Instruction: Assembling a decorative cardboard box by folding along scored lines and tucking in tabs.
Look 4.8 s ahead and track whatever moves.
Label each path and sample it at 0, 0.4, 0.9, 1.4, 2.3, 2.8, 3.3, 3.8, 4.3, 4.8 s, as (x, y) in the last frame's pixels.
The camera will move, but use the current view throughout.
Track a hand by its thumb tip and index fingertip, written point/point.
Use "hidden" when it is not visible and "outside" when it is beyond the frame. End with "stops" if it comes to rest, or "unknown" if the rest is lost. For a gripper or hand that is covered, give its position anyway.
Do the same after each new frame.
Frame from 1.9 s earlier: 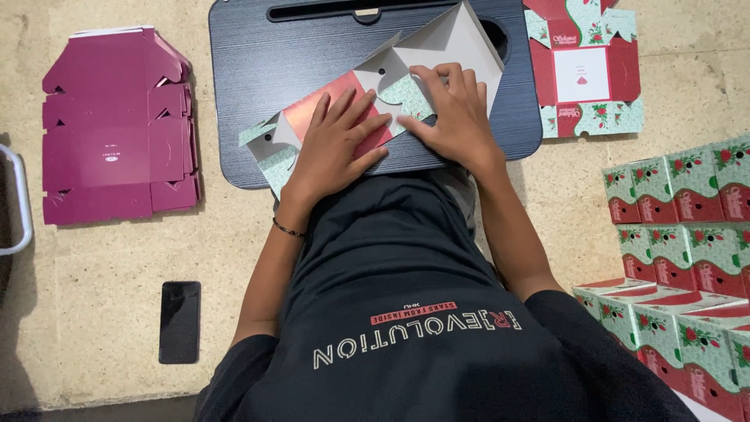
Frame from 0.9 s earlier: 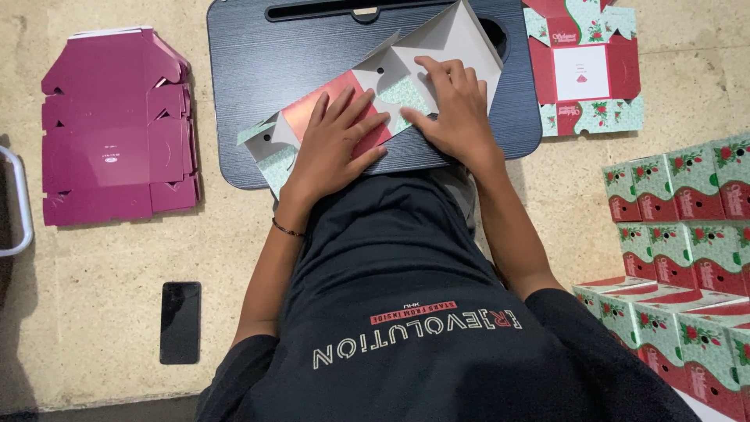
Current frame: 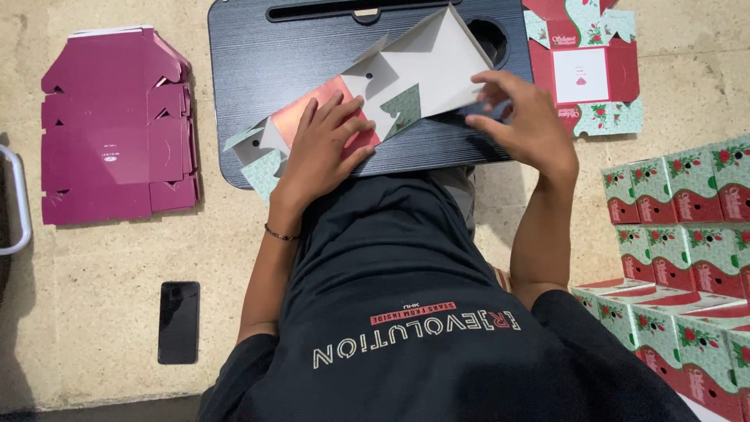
left hand: (372, 147)/(371, 130) (376, 151)/(379, 99) (393, 152)/(387, 111) (389, 154)/(384, 111) (389, 153)/(384, 113) (388, 153)/(384, 113) (388, 154)/(384, 112) (388, 154)/(384, 113) (388, 154)/(384, 113) (378, 144)/(378, 118)
right hand: (466, 120)/(472, 83) (450, 87)/(448, 69) (424, 106)/(439, 79) (447, 86)/(470, 45) (429, 100)/(459, 49) (448, 90)/(480, 42) (444, 92)/(471, 46) (413, 115)/(442, 57) (450, 88)/(476, 43) (418, 111)/(442, 81)

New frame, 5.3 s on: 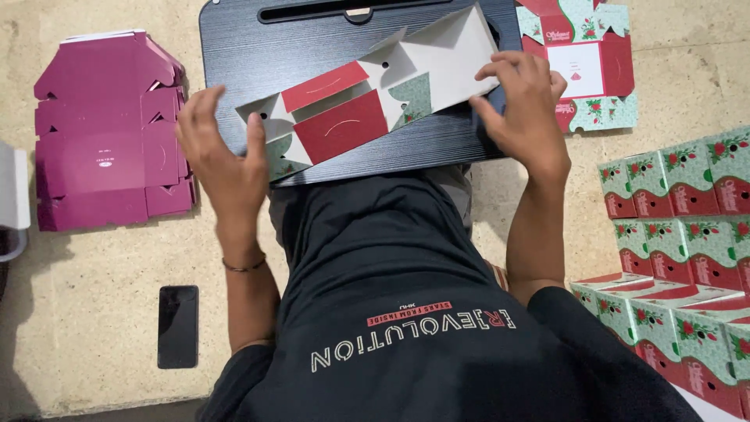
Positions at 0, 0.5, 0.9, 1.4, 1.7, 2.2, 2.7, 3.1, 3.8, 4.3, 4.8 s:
red and green floral cardboard box: (366, 103) (369, 96) (379, 107) (381, 113) (385, 112) (382, 113) (361, 89) (346, 80) (334, 92) (328, 74) (335, 72)
left hand: (252, 115)/(225, 90) (273, 159)/(263, 164) (299, 130)/(301, 135) (314, 130)/(312, 135) (343, 138)/(345, 141) (330, 132)/(333, 134) (330, 137)/(330, 138) (351, 137)/(351, 136) (318, 143)/(332, 126) (290, 111)/(291, 66) (298, 100)/(313, 77)
right hand: (474, 99)/(477, 79) (362, 118)/(356, 92) (351, 136)/(349, 128) (348, 136)/(341, 133) (354, 138)/(345, 134) (428, 134)/(422, 121) (383, 121)/(377, 120) (362, 123)/(359, 124) (350, 147)/(366, 129) (398, 142)/(394, 145) (411, 101)/(406, 100)

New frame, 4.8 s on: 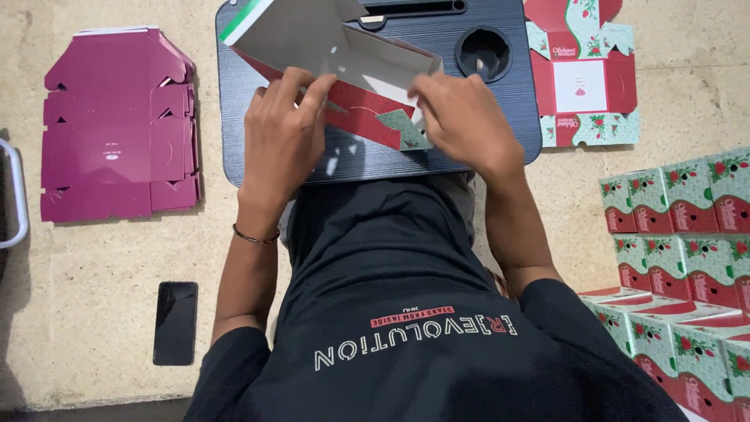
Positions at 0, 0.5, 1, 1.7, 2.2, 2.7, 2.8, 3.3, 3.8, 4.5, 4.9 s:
red and green floral cardboard box: (349, 73) (356, 63) (354, 75) (354, 78) (365, 79) (355, 71) (359, 71) (370, 65) (370, 65) (378, 68) (349, 88)
left hand: (313, 99)/(328, 76) (305, 105)/(310, 61) (345, 107)/(340, 98) (358, 123)/(357, 119) (362, 125)/(362, 125) (358, 119)/(356, 119) (359, 120)/(360, 120) (342, 114)/(350, 91) (331, 101)/(339, 83) (334, 109)/(343, 106) (322, 96)/(297, 95)
right hand: (423, 104)/(417, 103) (403, 101)/(395, 113) (406, 111)/(384, 114) (384, 116)/(376, 121) (373, 127)/(374, 125) (388, 113)/(391, 105) (380, 109)/(373, 99) (360, 116)/(356, 99) (363, 114)/(364, 114) (350, 115)/(372, 121) (407, 73)/(449, 70)

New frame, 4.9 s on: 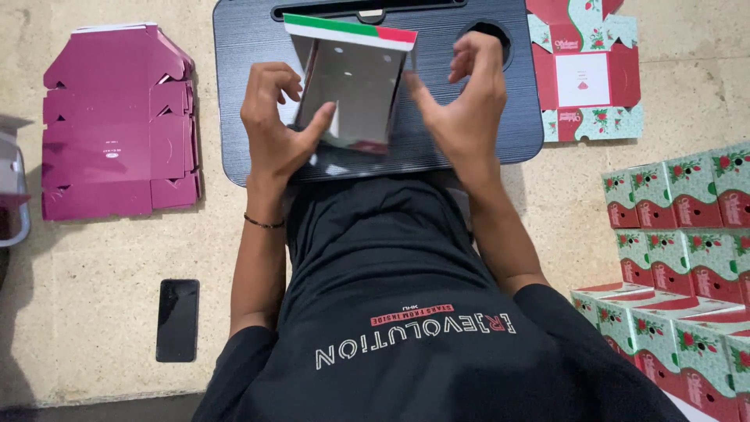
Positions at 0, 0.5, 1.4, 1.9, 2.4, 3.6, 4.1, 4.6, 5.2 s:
red and green floral cardboard box: (349, 84) (377, 66) (377, 92) (372, 95) (368, 95) (372, 84) (376, 83) (378, 81) (369, 80)
left hand: (321, 92)/(296, 91) (363, 98)/(318, 57) (341, 109)/(320, 116) (317, 93)/(309, 119) (308, 108)/(301, 128) (324, 110)/(320, 100) (336, 123)/(337, 121) (341, 128)/(340, 127) (331, 115)/(319, 121)
right hand: (408, 68)/(450, 65) (418, 42)/(455, 5) (423, 67)/(436, 80) (419, 75)/(430, 90) (426, 79)/(444, 97) (424, 93)/(428, 81) (421, 111)/(427, 112) (422, 115)/(430, 114) (419, 80)/(434, 106)

